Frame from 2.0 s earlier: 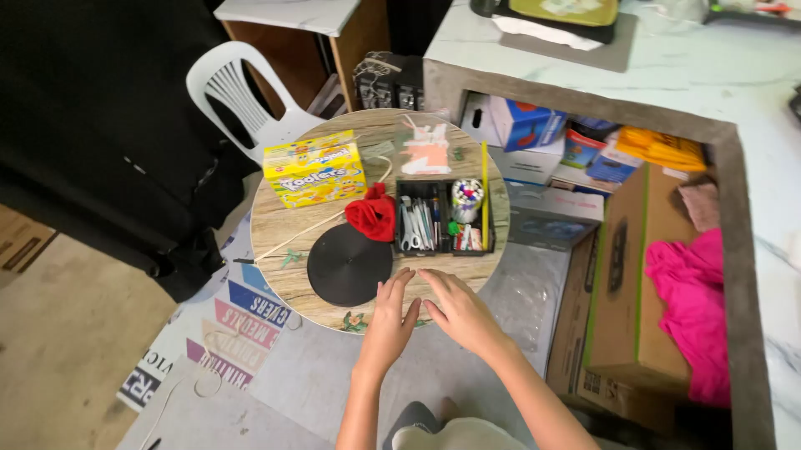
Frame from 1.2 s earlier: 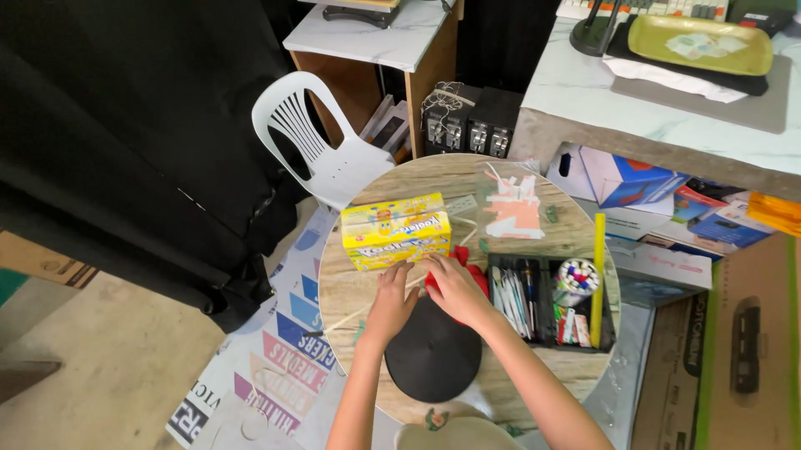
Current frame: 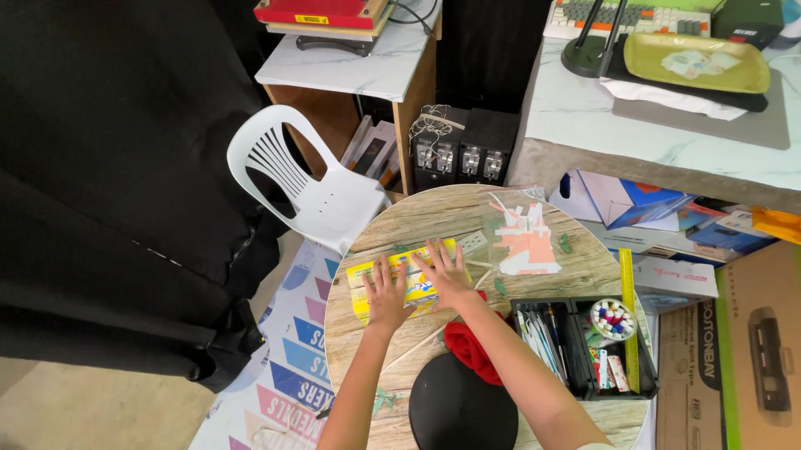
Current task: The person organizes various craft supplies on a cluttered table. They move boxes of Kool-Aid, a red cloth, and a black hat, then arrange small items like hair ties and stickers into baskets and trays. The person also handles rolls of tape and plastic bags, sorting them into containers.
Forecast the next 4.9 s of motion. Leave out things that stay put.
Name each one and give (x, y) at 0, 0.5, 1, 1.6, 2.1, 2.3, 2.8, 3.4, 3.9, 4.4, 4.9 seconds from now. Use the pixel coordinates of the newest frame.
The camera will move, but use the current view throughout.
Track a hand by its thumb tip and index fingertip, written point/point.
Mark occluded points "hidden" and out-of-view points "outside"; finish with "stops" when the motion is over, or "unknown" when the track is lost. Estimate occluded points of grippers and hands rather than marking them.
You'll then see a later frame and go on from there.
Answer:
yellow Koolers box: (403, 279) (399, 288) (434, 299) outside outside outside outside outside outside stops
left hand: (416, 311)/(402, 261) (414, 311)/(406, 261) (454, 332)/(473, 280) outside unknown
right hand: (436, 312)/(412, 253) (438, 306)/(415, 259) (484, 328)/(479, 282) outside unknown

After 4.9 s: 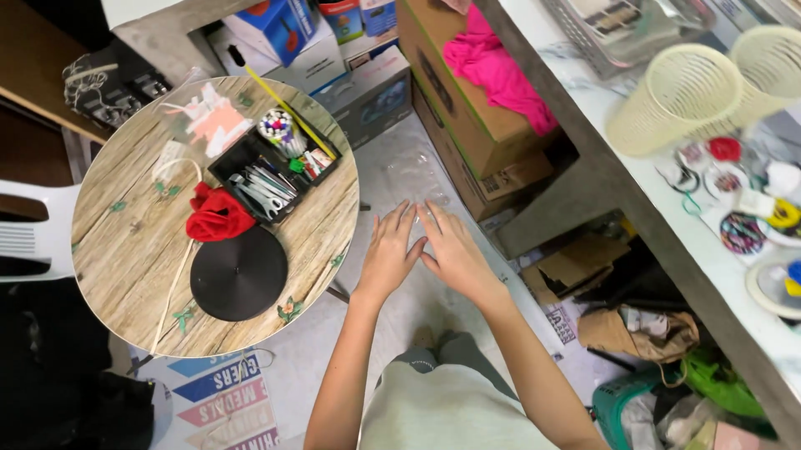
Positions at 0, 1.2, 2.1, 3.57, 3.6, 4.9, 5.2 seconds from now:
yellow Koolers box: outside outside outside outside outside (759, 325) (741, 334)
red cloth: (218, 214) (256, 164) (673, 261) outside outside outside outside
left hand: (425, 242)/(413, 206) (250, 155)/(250, 144) (676, 215)/(682, 214) outside outside outside outside
right hand: (423, 255)/(420, 206) (271, 184)/(257, 155) (672, 282)/(685, 280) outside outside outside outside

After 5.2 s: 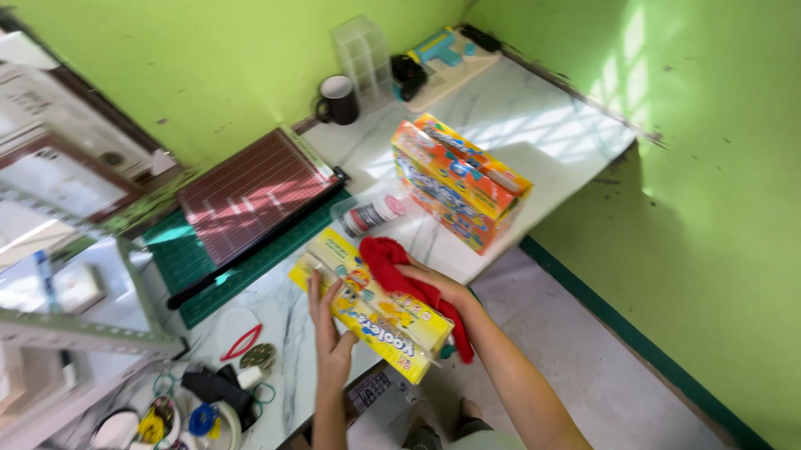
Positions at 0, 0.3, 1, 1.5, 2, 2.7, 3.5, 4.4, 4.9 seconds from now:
yellow Koolers box: (372, 306) (378, 301) (376, 296) (416, 304) (572, 228) (574, 92) (557, 40) (587, 36) (587, 36)
red cloth: (416, 288) (437, 299) (452, 339) (514, 334) (747, 288) (677, 82) (651, 51) (587, 105) (476, 118)
orange Koolers box: (459, 183) (459, 183) (459, 183) (459, 183) (459, 183) (459, 183) (459, 183) (493, 164) (462, 185)
left hand: (367, 334)/(352, 282) (368, 315)/(325, 299) (360, 325)/(375, 311) (415, 339)/(430, 334) (537, 272)/(527, 255) (580, 103)/(570, 111) (590, 37)/(575, 43) (539, 141)/(527, 118) (500, 177)/(468, 173)
right hand: (408, 268)/(398, 253) (425, 277)/(415, 273) (418, 382)/(464, 305) (489, 377)/(523, 304) (660, 336)/(794, 292) (632, 114)/(690, 65) (611, 69)/(642, 38) (571, 135)/(559, 99) (447, 109)/(440, 87)

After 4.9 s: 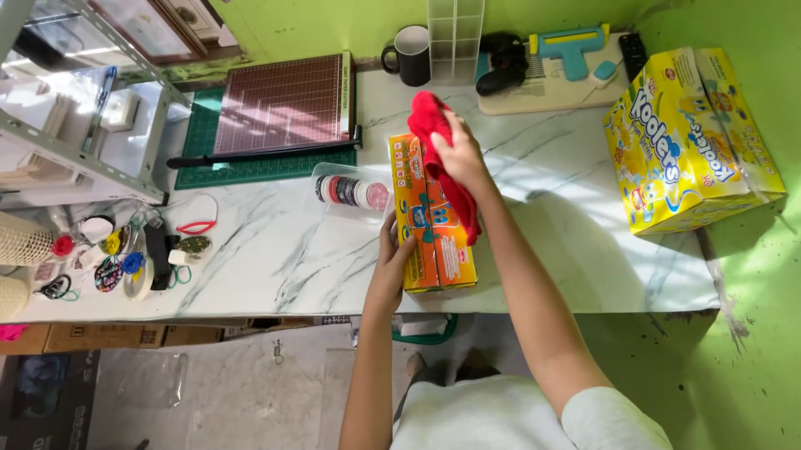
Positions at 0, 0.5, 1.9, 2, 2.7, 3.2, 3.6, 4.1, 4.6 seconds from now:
red cloth: (444, 162) (507, 261) (563, 221) (533, 225) (427, 222) (443, 236) stops
orange Koolers box: (432, 212) (471, 198) (627, 138) stops
clear plastic tray of tape rolls: (352, 193) (352, 193) (352, 193) (352, 193) (352, 193) (377, 170) (405, 116) (398, 95) (396, 84)
left hand: (411, 237)/(397, 211) (451, 215)/(442, 185) (555, 199)/(561, 181) (512, 209)/(517, 199) (333, 192)/(314, 174) (342, 170)/(338, 146) (378, 104)/(367, 86) (385, 106)/(372, 85) (395, 111)/(373, 77)
right hand: (435, 134)/(444, 107) (522, 237)/(521, 225) (568, 239)/(588, 193) (528, 239)/(553, 191) (411, 192)/(434, 177) (404, 172)/(418, 154) (435, 129)/(436, 127) (427, 108)/(426, 103) (419, 101)/(421, 94)

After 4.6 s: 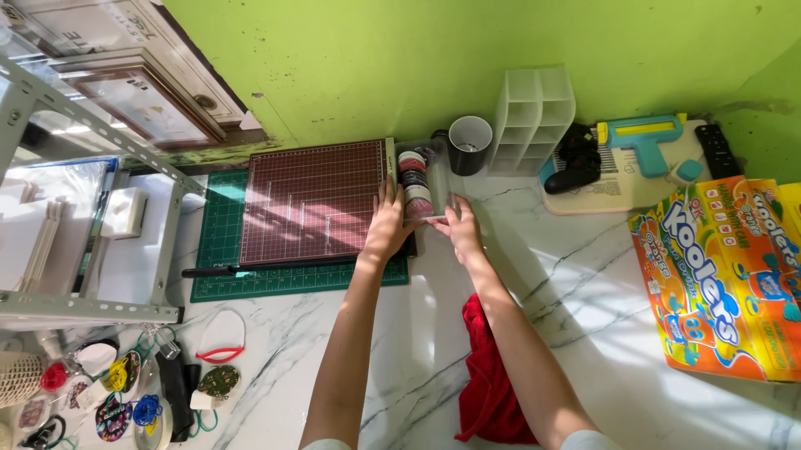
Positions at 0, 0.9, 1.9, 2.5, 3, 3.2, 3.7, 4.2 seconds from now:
red cloth: (491, 381) (491, 381) (469, 359) (415, 358) (320, 423) (301, 381) (261, 440) (253, 376)
clear plastic tray of tape rolls: (421, 183) (419, 180) (401, 159) stops
large roll of black plastic bags: (174, 392) (174, 392) (174, 392) (174, 392) (174, 392) (174, 392) (174, 392) (144, 365)
left hand: (423, 222)/(398, 183) (419, 217)/(399, 177) (417, 300)/(420, 287) (357, 362)/(353, 340) (234, 420)/(236, 416) (210, 445)/(206, 433) outside/(184, 446) (118, 435)/(105, 417)
right hand: (449, 206)/(449, 194) (458, 165)/(455, 154) (456, 376)/(451, 324) (383, 345)/(373, 323) (279, 424)/(256, 408) (268, 371)/(257, 350) (225, 444)/(193, 436) (137, 381)/(141, 369)

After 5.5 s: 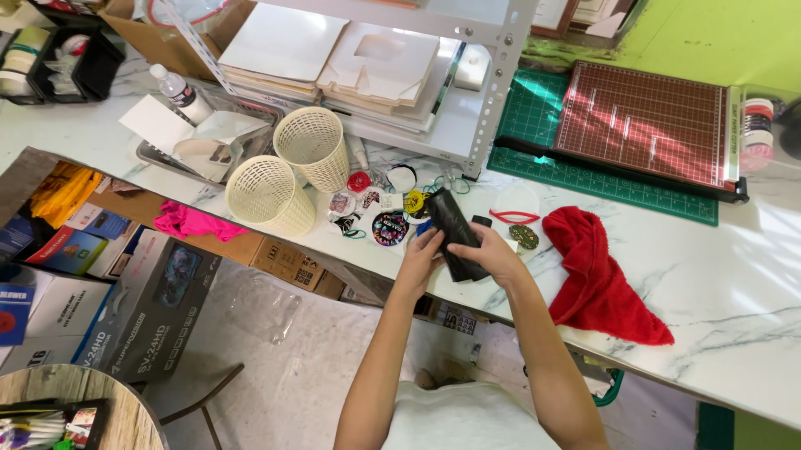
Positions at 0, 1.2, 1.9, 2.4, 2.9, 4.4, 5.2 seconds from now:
large roll of black plastic bags: (456, 235) (420, 231) (437, 261) (447, 255) (388, 261) (462, 229) (515, 167)
small roll of black plastic bags: (481, 226) (481, 226) (489, 242) (468, 246) (399, 256) (466, 226) (523, 160)
left hand: (437, 232)/(442, 226) (426, 230)/(419, 220) (444, 243)/(435, 237) (466, 242)/(450, 232) (405, 249)/(384, 247) (457, 216)/(464, 209) (492, 219)/(492, 208)
right hand: (451, 247)/(452, 231) (425, 246)/(429, 209) (478, 261)/(482, 241) (476, 282)/(475, 262) (418, 271)/(414, 255) (470, 248)/(469, 244) (535, 172)/(534, 160)

